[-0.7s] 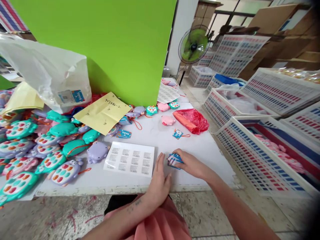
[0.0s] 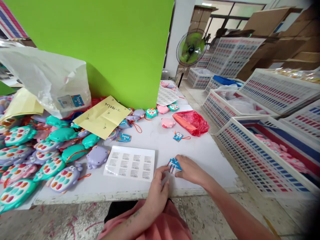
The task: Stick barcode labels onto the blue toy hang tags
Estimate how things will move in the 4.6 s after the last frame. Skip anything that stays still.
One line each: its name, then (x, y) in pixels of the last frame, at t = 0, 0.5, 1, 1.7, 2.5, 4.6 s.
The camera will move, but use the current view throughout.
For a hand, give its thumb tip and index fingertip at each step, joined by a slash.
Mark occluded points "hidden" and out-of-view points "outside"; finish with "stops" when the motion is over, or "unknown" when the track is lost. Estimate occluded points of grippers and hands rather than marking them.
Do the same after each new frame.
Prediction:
stack of blue hang tags: (174, 166) (173, 167) (181, 166) (181, 170) (193, 149) (196, 148)
white barcode label sheet: (130, 163) (130, 163) (130, 163) (130, 163) (130, 162) (163, 156)
left hand: (167, 180)/(169, 167) (172, 179)/(169, 158) (178, 172)/(175, 152) (174, 174)/(180, 157) (149, 168)/(156, 160) (95, 124)/(90, 120)
right hand: (177, 173)/(176, 165) (182, 171)/(174, 165) (181, 170)/(177, 156) (181, 174)/(176, 164) (194, 147)/(193, 141) (181, 152)/(186, 142)

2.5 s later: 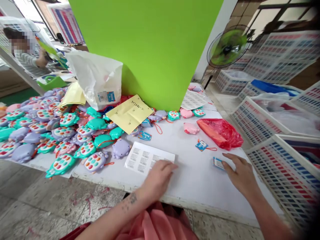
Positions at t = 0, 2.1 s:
white barcode label sheet: (149, 161) (183, 163)
left hand: (169, 172)/(177, 166) (123, 119)/(119, 115)
right hand: (222, 161)/(221, 155) (206, 164)/(213, 154)

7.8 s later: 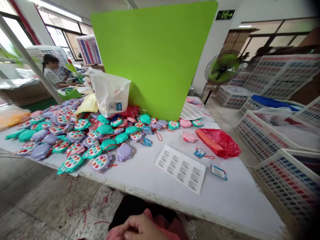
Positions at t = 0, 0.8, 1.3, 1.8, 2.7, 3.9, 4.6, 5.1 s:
red plastic bag: (218, 143) (218, 143) (217, 138) (226, 130) (131, 191) (134, 191) (137, 194) (139, 192)

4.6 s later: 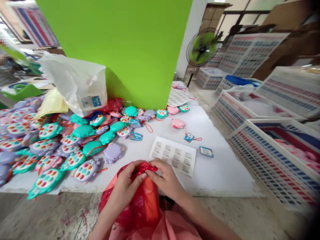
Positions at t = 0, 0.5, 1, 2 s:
red plastic bag: (135, 199) (137, 195) (132, 197) (138, 192)
left hand: (145, 173)/(145, 163) (144, 168)/(145, 159) (138, 162)/(138, 157) (147, 165)/(151, 160)
right hand: (147, 170)/(146, 169) (149, 169)/(148, 168) (204, 144)/(201, 140) (207, 156)/(205, 149)

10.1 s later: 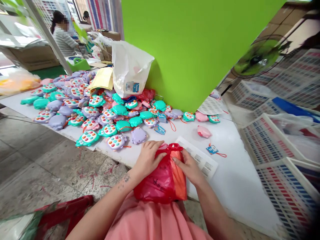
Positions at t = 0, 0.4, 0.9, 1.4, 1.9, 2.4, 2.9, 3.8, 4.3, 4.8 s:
red plastic bag: (162, 175) (163, 177) (163, 182) (162, 181) (164, 179) (163, 181) (166, 178) (168, 171) (170, 171) (173, 180)
left hand: (164, 154)/(164, 143) (172, 153)/(174, 147) (171, 154)/(170, 152) (169, 153)/(170, 154) (170, 155)/(170, 155) (174, 159)/(172, 159) (167, 150)/(166, 154) (149, 134)/(153, 145) (170, 164)/(168, 157) (166, 173)/(170, 176)
right hand: (174, 158)/(172, 148) (179, 153)/(175, 149) (179, 147)/(176, 154) (183, 145)/(178, 148) (176, 149)/(173, 149) (179, 148)/(179, 149) (177, 152)/(175, 152) (192, 150)/(191, 148) (194, 149)/(195, 149) (204, 159)/(202, 169)

